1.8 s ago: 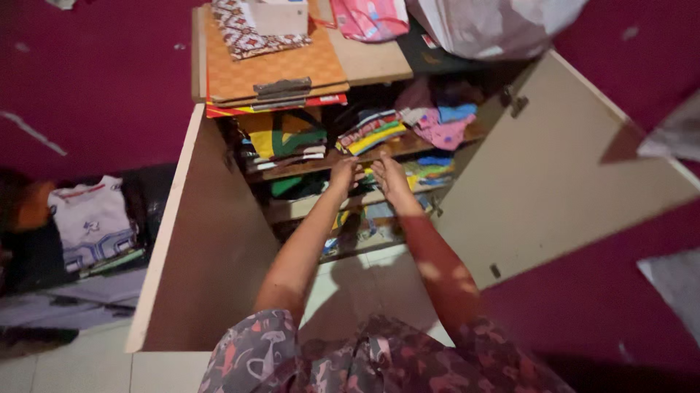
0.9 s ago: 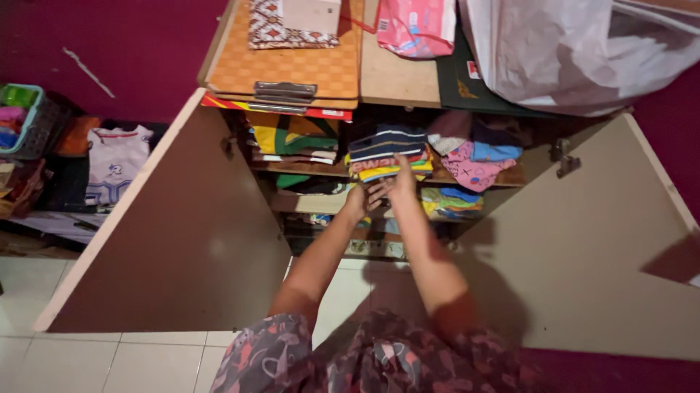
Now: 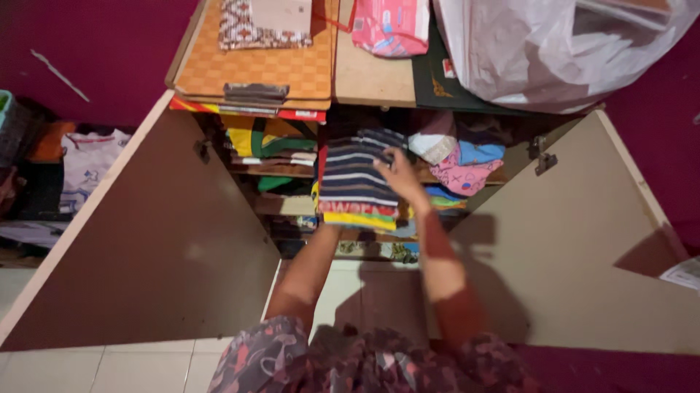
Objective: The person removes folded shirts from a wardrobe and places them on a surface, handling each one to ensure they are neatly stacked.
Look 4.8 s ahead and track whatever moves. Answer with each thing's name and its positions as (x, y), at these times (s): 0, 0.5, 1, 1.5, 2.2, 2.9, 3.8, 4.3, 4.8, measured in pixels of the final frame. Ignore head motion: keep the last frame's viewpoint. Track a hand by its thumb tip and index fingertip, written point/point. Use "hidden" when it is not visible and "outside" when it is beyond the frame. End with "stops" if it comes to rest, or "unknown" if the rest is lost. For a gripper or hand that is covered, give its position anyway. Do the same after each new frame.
navy striped polo shirt with tan collar: (359, 170) (353, 195) (308, 264) (253, 386) outside outside (19, 198) (115, 153) (146, 152)
red TeamViewer jersey: (357, 207) (345, 244) (292, 320) outside outside outside (5, 249) (107, 188) (117, 189)
stack of folded shirts with yellow Emirates jersey: (359, 221) (352, 260) (272, 361) outside outside outside outside outside outside
left hand: (331, 170)/(344, 169) (330, 193)/(345, 191) (293, 232)/(312, 229) (258, 307)/(282, 304) outside outside (55, 181)/(90, 191) (159, 167)/(171, 162) (173, 172)/(186, 178)
right hand: (379, 161)/(384, 152) (371, 197)/(371, 181) (338, 253)/(339, 230) (289, 355)/(281, 335) outside outside (109, 217)/(128, 204) (153, 168)/(176, 154) (166, 180)/(174, 173)

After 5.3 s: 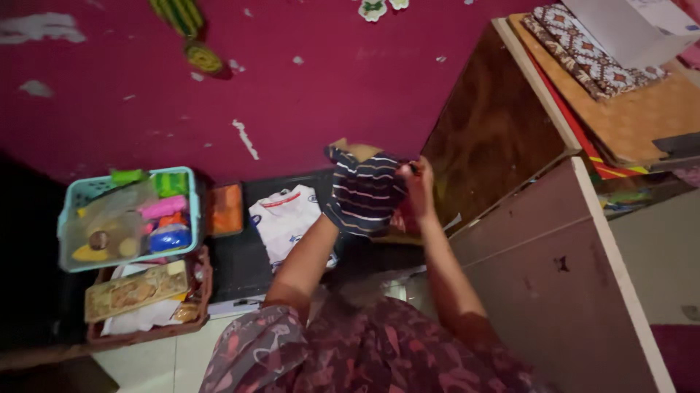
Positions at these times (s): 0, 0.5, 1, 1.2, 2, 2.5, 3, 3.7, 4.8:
navy striped polo shirt with tan collar: (366, 191) (345, 184) (293, 214) (307, 213) (305, 197) (292, 188) (317, 184) (282, 134) (316, 239)
left hand: (352, 158)/(380, 161) (322, 161)/(312, 150) (231, 185)/(227, 168) (240, 195)/(234, 179) (200, 143)/(208, 137) (213, 95)/(211, 83) (223, 101)/(248, 86) (191, 70)/(233, 63) (296, 261)/(308, 262)
right hand: (408, 165)/(414, 156) (373, 163)/(375, 150) (326, 167)/(337, 161) (343, 144)/(356, 144) (389, 138)/(389, 132) (396, 111)/(399, 109) (375, 100)/(364, 102) (339, 62)/(315, 59) (364, 255)/(356, 250)

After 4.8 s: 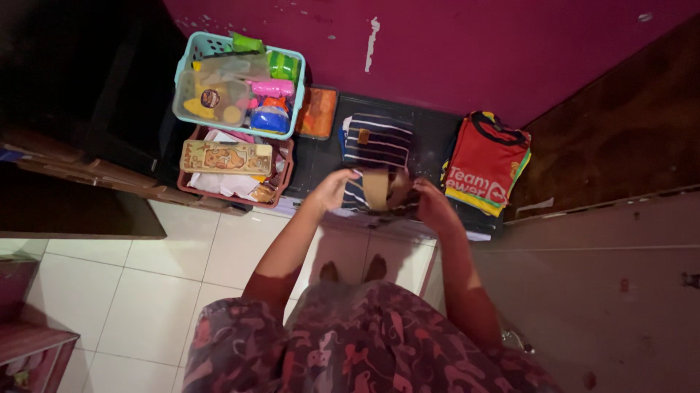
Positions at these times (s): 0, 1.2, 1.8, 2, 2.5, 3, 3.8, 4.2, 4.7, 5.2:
navy striped polo shirt with tan collar: (376, 162) (361, 144) (372, 142) (369, 161) (370, 169) (368, 173) (379, 180) stops
red TeamViewer jersey: (486, 162) (486, 162) (486, 162) (486, 162) (486, 162) (486, 162) (486, 162) (488, 152) (504, 194) (518, 199)
left hand: (354, 176)/(364, 180) (339, 154)/(328, 151) (352, 143)/(354, 145) (347, 179)/(346, 179) (346, 180)/(343, 183) (346, 182)/(334, 176) (402, 180)/(398, 180) (438, 175)/(437, 178) (493, 169)/(505, 174) (501, 156)/(503, 145)
right hand: (421, 189)/(415, 182) (388, 162)/(389, 161) (398, 159)/(400, 159) (403, 179)/(399, 180) (408, 181)/(403, 178) (397, 189)/(402, 175) (457, 193)/(457, 183) (487, 173)/(486, 174) (536, 197)/(543, 197) (551, 201)/(557, 194)

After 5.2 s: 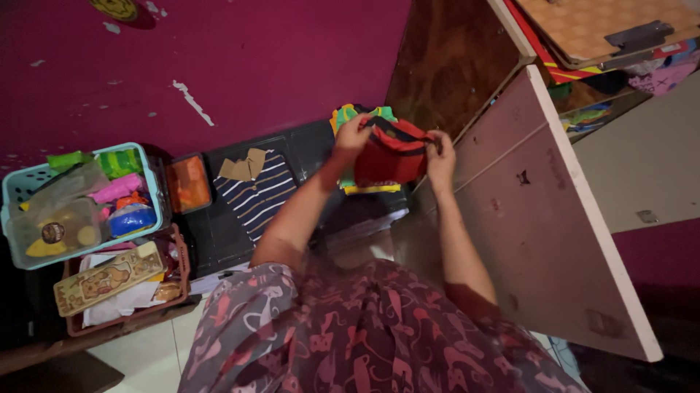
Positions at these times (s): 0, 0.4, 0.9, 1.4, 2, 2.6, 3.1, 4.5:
red TeamViewer jersey: (392, 155) (375, 141) (351, 131) (330, 130) (280, 129) (293, 125) (271, 134) (255, 191)
left hand: (373, 125)/(371, 115) (355, 101)/(356, 93) (315, 82)/(320, 93) (273, 90)/(273, 77) (214, 42)/(204, 40) (203, 59)/(212, 53) (181, 30)/(196, 15) (282, 186)/(291, 191)
right hand: (428, 142)/(429, 135) (428, 129)/(424, 119) (414, 99)/(407, 95) (388, 69)/(399, 70) (381, 62)/(374, 51) (377, 55)/(375, 42) (350, 37)/(351, 35) (296, 180)/(291, 184)

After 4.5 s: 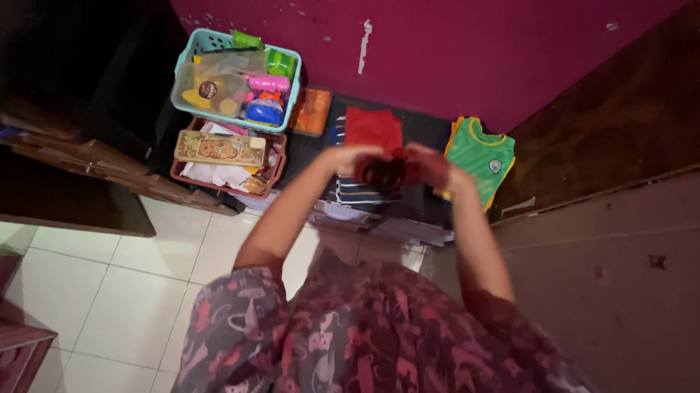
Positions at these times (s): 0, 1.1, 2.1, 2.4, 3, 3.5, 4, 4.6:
red TeamViewer jersey: (374, 144) (368, 164) (369, 154) (365, 142) (363, 148) (366, 151) (366, 153) (377, 176)
left hand: (389, 154)/(392, 162) (348, 135)/(357, 145) (351, 149)/(346, 147) (343, 145)/(337, 140) (342, 170)/(340, 175) (357, 172)/(352, 157) (390, 167)/(391, 153) (452, 183)/(454, 181)
right hand: (412, 154)/(404, 155) (396, 149)/(387, 153) (394, 150)/(395, 155) (393, 142)/(399, 140) (392, 177)/(386, 184) (396, 181)/(401, 170) (398, 182)/(397, 171) (477, 206)/(487, 205)

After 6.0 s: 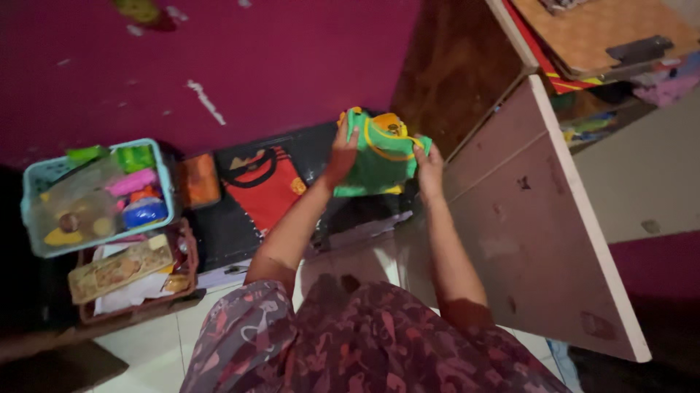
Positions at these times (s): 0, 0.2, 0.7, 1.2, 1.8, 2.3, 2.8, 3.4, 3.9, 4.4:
green jersey with yellow trim: (380, 162) (362, 148) (330, 132) (276, 138) (253, 131) (263, 139) (249, 127) (262, 199) (281, 211) (282, 199)
left hand: (354, 129)/(350, 116) (322, 120)/(323, 107) (253, 93)/(247, 82) (175, 79)/(162, 68) (129, 60)/(131, 51) (122, 42)/(147, 35) (120, 33)/(173, 35) (269, 193)/(285, 196) (293, 223)/(306, 225) (244, 189)/(258, 193)
right hand: (417, 146)/(416, 138) (397, 132)/(399, 122) (373, 91)/(378, 95) (355, 88)/(347, 80) (319, 43)/(316, 40) (281, 28)/(273, 33) (252, 7)/(239, 5) (311, 206)/(299, 200) (322, 230)/(314, 226) (295, 170)/(290, 179)

